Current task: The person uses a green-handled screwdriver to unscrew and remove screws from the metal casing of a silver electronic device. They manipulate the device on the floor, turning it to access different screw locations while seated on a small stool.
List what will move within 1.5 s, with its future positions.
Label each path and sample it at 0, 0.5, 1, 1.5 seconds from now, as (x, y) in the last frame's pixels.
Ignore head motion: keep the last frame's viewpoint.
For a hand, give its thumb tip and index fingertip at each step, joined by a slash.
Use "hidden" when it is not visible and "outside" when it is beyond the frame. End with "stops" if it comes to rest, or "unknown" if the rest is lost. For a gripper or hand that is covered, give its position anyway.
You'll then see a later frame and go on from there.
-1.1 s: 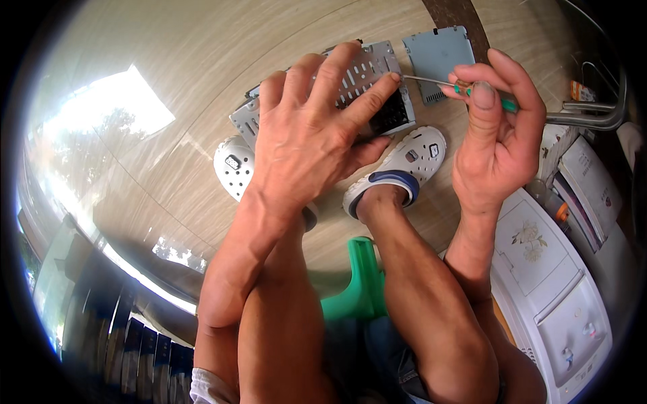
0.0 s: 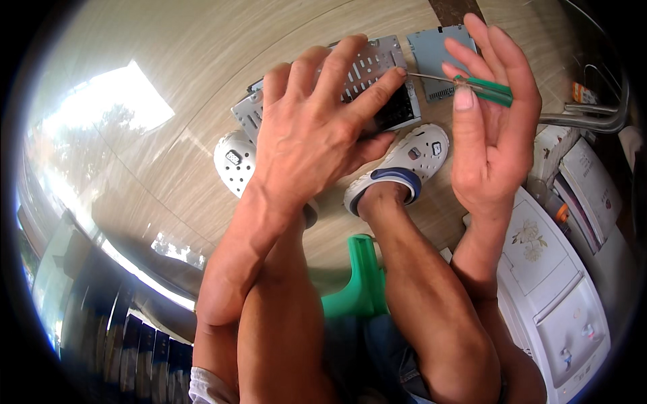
right hand: (466, 71)/(498, 27) (441, 64)/(477, 9) (456, 57)/(492, 15) (464, 56)/(502, 9)

